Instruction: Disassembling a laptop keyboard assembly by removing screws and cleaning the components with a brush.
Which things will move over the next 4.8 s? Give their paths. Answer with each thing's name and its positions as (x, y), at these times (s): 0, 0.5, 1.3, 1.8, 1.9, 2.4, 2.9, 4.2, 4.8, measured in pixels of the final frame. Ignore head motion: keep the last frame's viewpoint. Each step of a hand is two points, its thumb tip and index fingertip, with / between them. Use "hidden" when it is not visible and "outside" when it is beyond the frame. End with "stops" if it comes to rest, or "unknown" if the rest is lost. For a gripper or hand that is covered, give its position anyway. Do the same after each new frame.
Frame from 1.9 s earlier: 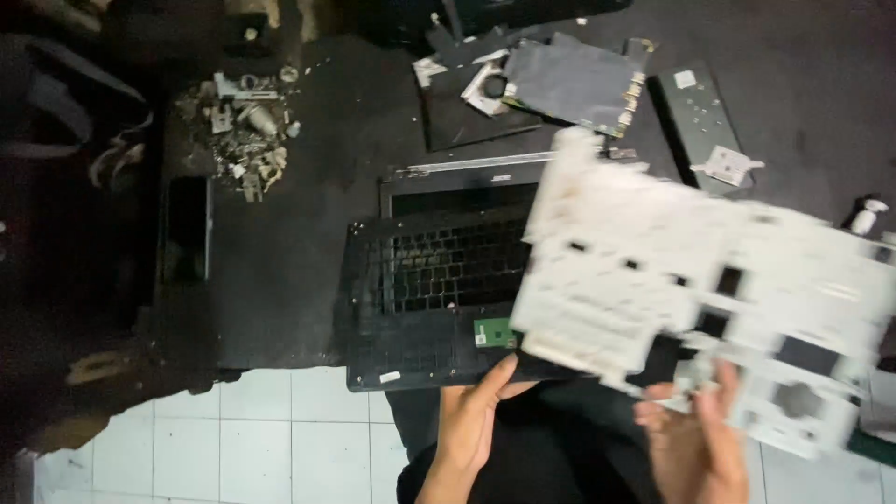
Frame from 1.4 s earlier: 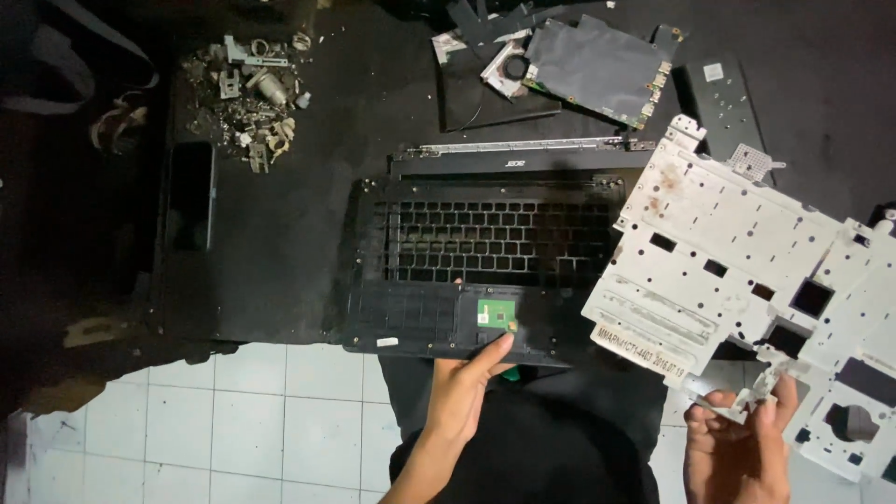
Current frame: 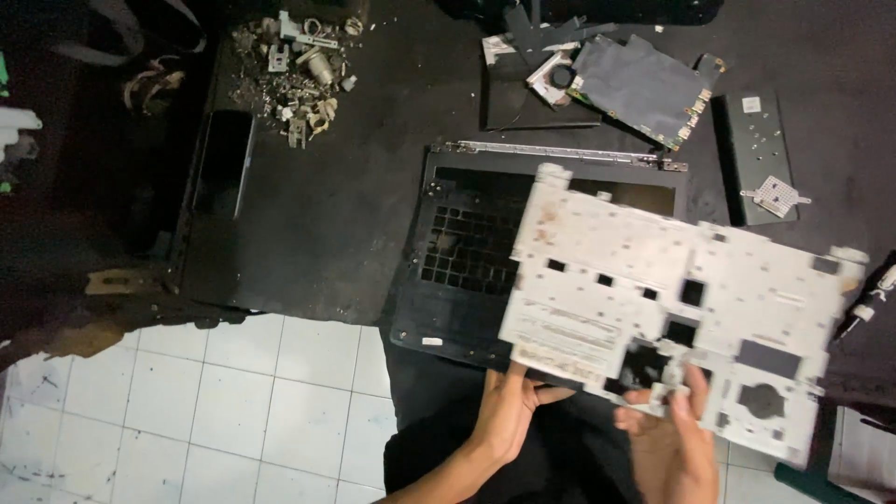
silver perforated metal keyboard plate: (672, 308) (543, 291) (551, 283) (564, 281) (557, 281) (562, 279) (563, 277) (557, 270) (545, 240)
black laptop palmrest keyboard frame: (483, 273) (534, 285) (541, 285) (556, 287) (552, 286) (556, 284) (561, 280) (550, 276) (540, 246)
left hand: (526, 349)/(549, 347) (538, 377)/(553, 366) (526, 378)/(538, 384) (526, 370)/(556, 371) (541, 383)/(550, 366) (531, 380)/(540, 372) (532, 391)/(551, 395) (481, 262)/(463, 194) (460, 223)/(434, 160)
right hand: (677, 403)/(684, 362) (553, 364)/(552, 329) (573, 348)/(555, 319) (587, 369)/(572, 391) (583, 372)/(547, 360) (599, 358)/(552, 390) (677, 339)/(632, 335) (658, 251)/(681, 214) (647, 210)/(661, 173)

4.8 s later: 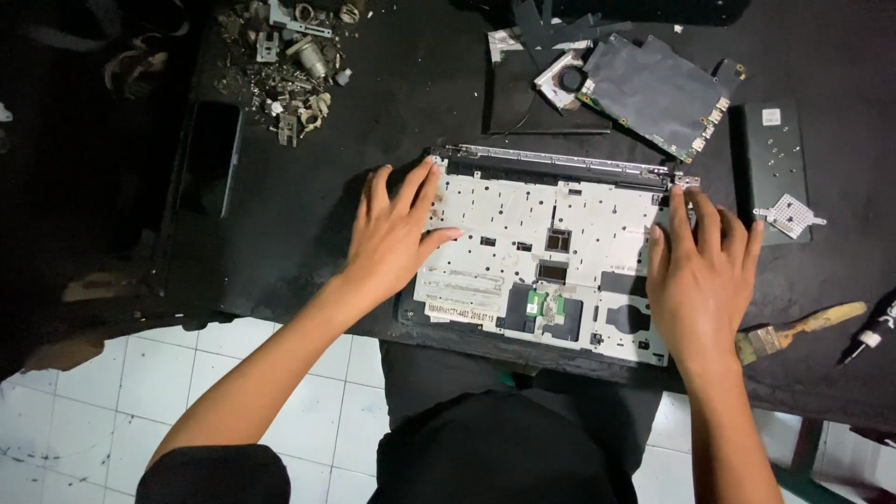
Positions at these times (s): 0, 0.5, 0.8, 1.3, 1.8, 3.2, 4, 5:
black and white screwdriver: (875, 325) (875, 325) (875, 325) (875, 325) (875, 325) (875, 325) (875, 325) outside
left hand: (459, 234)/(434, 166) (457, 233)/(435, 172) (466, 230)/(441, 172) (465, 222)/(445, 163) (497, 245)/(484, 184) (499, 245)/(486, 186) (499, 252)/(494, 190) (502, 250)/(496, 187)
right hand: (657, 231)/(674, 192) (656, 225)/(674, 188) (658, 234)/(677, 195) (663, 225)/(681, 191) (649, 229)/(679, 192) (648, 228)/(683, 187) outside outside

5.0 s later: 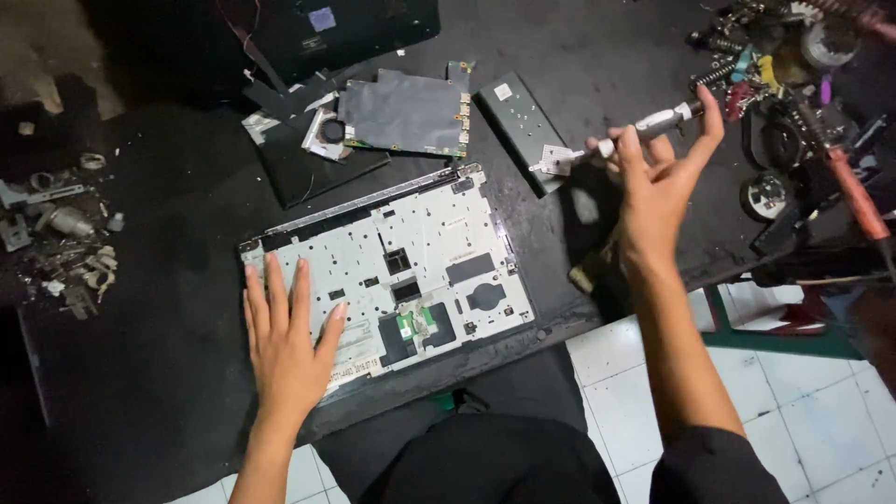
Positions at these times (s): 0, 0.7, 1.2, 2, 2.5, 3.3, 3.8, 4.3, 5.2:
black and white screwdriver: (647, 127) (621, 126) (625, 197) (656, 408) (622, 440) (561, 364) (501, 122) (494, 140) (481, 155)
left hand: (342, 311)/(304, 260) (341, 310)/(302, 260) (340, 322)/(334, 272) (513, 426)/(512, 412) (505, 413)/(506, 404) (487, 372)/(485, 354) (436, 290)/(422, 242) (438, 283)/(426, 233) (431, 282)/(421, 242)
right hand: (628, 130)/(699, 95) (600, 125)/(668, 98) (591, 200)/(684, 174) (612, 402)/(732, 412) (577, 435)/(687, 481) (522, 375)/(600, 372) (483, 140)/(518, 91) (480, 157)/(502, 107) (475, 163)/(472, 134)

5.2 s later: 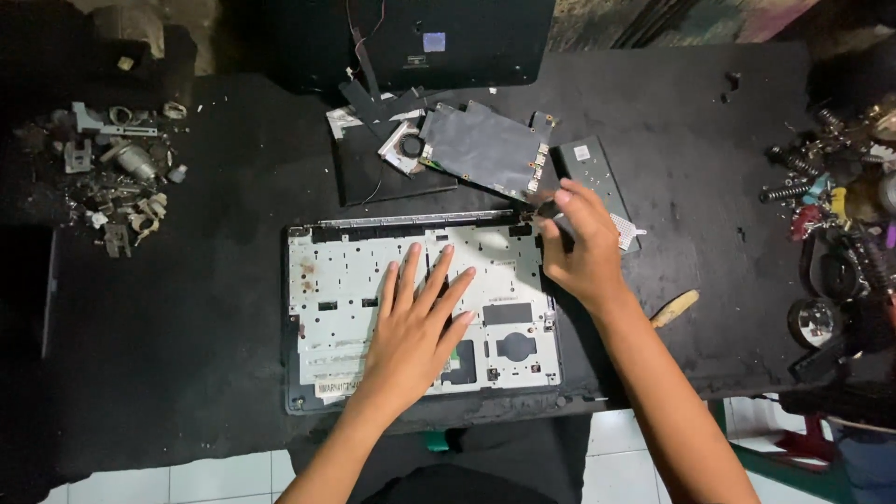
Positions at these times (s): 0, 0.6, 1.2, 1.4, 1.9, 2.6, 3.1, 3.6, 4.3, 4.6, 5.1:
black and white screwdriver: (552, 207) (558, 202) (558, 201) (556, 202) (558, 197) (556, 200) (557, 200) (559, 200) (783, 196) (719, 227) (711, 229)
right hand: (544, 213)/(554, 186) (545, 214)/(580, 179) (533, 210)/(579, 171) (532, 211)/(573, 172) (533, 209)/(572, 171) (533, 212)/(573, 171) (541, 209)/(573, 172) (539, 208)/(576, 169) (731, 185)/(857, 164) (679, 228)/(784, 201) (673, 223)/(792, 202)

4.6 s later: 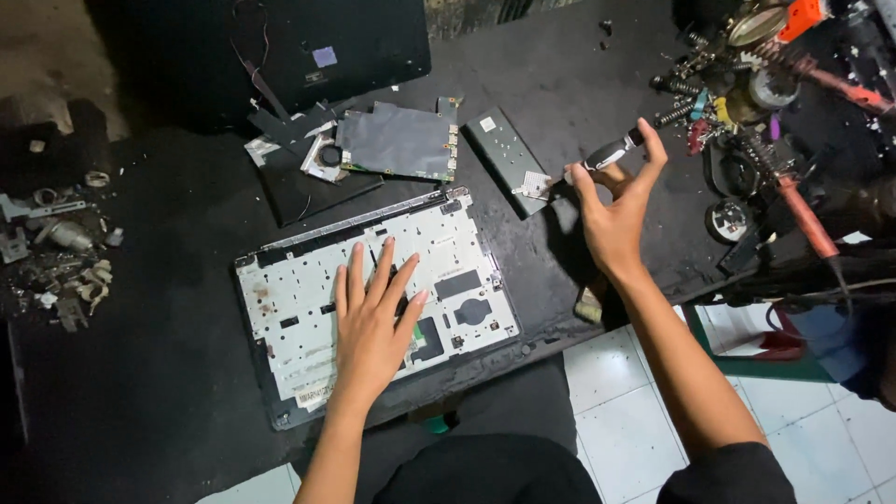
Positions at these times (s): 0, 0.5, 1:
black and white screwdriver: (606, 155) (595, 158) (565, 247)
left hand: (427, 293)/(418, 258) (425, 295)/(416, 261) (431, 327)/(424, 308)
right hand: (577, 165)/(647, 118) (567, 161)/(646, 116) (540, 268)/(600, 201)

